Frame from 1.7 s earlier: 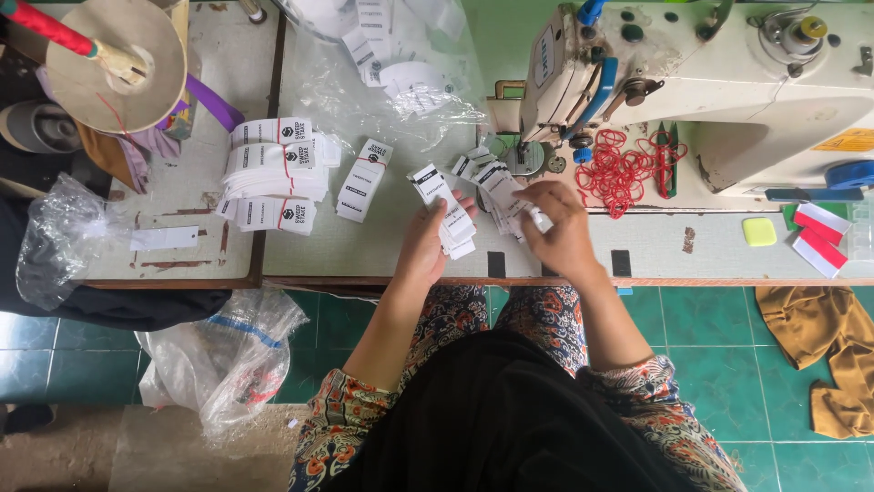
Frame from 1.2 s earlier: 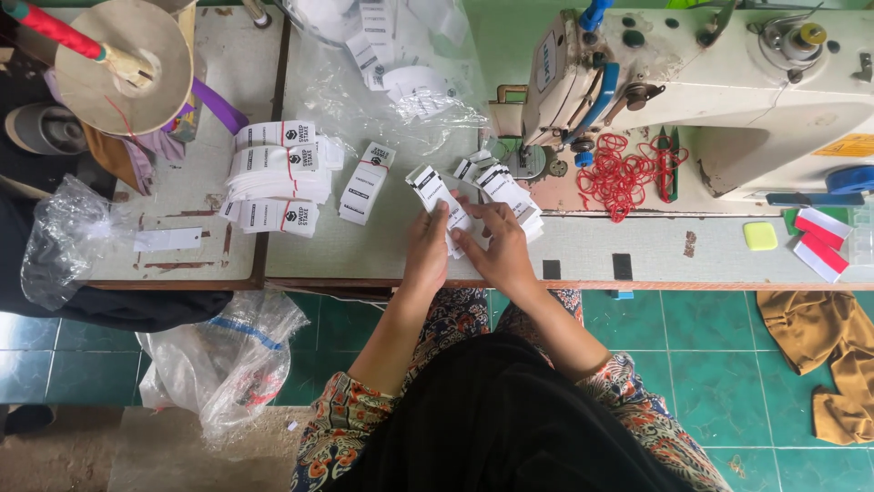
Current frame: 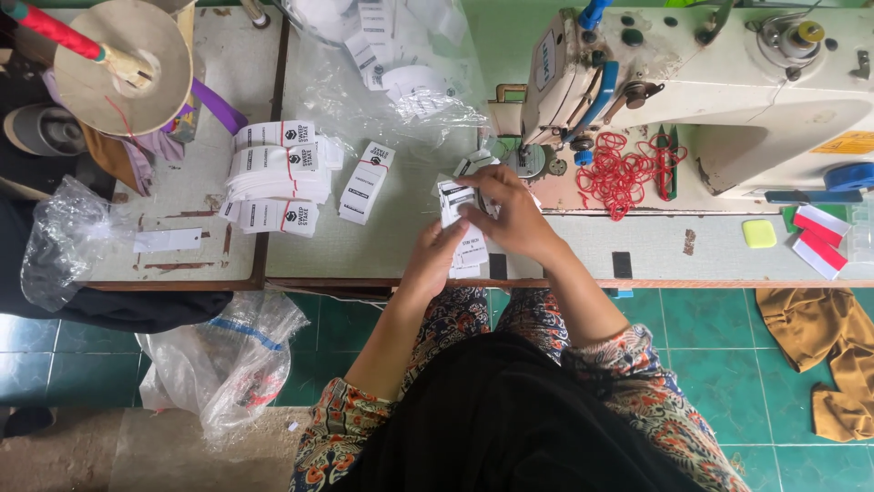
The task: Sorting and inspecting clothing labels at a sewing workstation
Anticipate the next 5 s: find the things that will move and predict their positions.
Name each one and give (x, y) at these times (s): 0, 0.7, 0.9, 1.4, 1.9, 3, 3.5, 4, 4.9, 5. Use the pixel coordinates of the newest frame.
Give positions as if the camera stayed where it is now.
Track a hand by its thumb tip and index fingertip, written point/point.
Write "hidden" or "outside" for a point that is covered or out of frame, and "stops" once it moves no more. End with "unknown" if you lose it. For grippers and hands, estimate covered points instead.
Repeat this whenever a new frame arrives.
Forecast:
white clothing label: hidden (483, 188) (486, 191) (477, 207) hidden hidden hidden hidden hidden hidden
right hand: (464, 208)/(456, 181) (470, 203)/(462, 198) (467, 205)/(461, 202) (485, 192)/(477, 191) (485, 186)/(482, 166) (493, 180)/(492, 161) (469, 210)/(465, 203) (502, 176)/(499, 163) (459, 211)/(456, 182) (460, 208)/(456, 184)

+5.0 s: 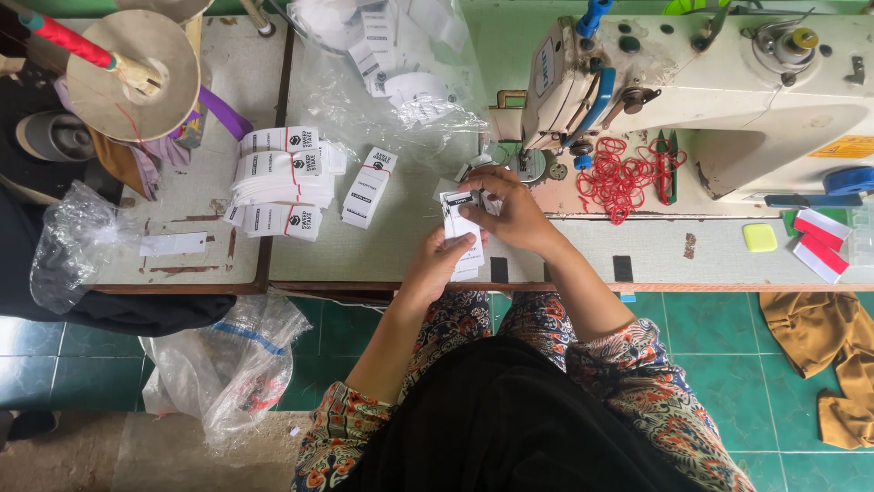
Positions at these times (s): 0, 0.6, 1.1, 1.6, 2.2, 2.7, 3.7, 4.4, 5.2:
stack of white clothing labels: (462, 234) (463, 235) (462, 235) (457, 231) (451, 224) (450, 226) (440, 226) (443, 232) (441, 235)
white clothing label: hidden hidden hidden hidden (511, 208) (458, 221) stops
left hand: (479, 234)/(475, 226) (482, 240)/(480, 229) (480, 239)/(478, 229) (476, 230)/(471, 224) (461, 218)/(464, 218) (459, 222)/(461, 224) (458, 209)/(464, 214) (452, 219)/(453, 217) (450, 220)/(452, 216)
right hand: (463, 211)/(460, 188) (464, 215)/(462, 192) (464, 215)/(461, 193) (469, 213)/(468, 205) (517, 194)/(515, 176) (465, 211)/(464, 196) stops

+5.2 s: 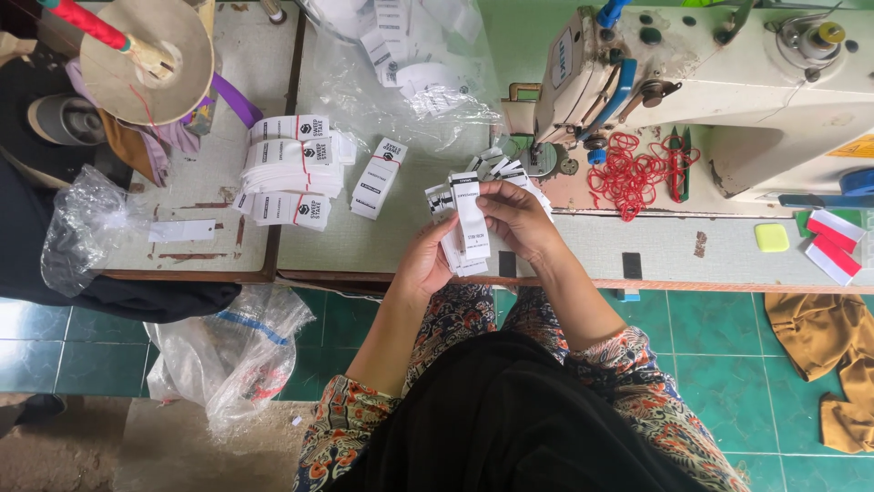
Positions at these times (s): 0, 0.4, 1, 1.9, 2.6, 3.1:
right hand: (475, 202)/(473, 191) (464, 206)/(464, 193) (465, 208)/(467, 191) (460, 208)/(460, 193) (473, 211)/(479, 184) (467, 219)/(475, 205)

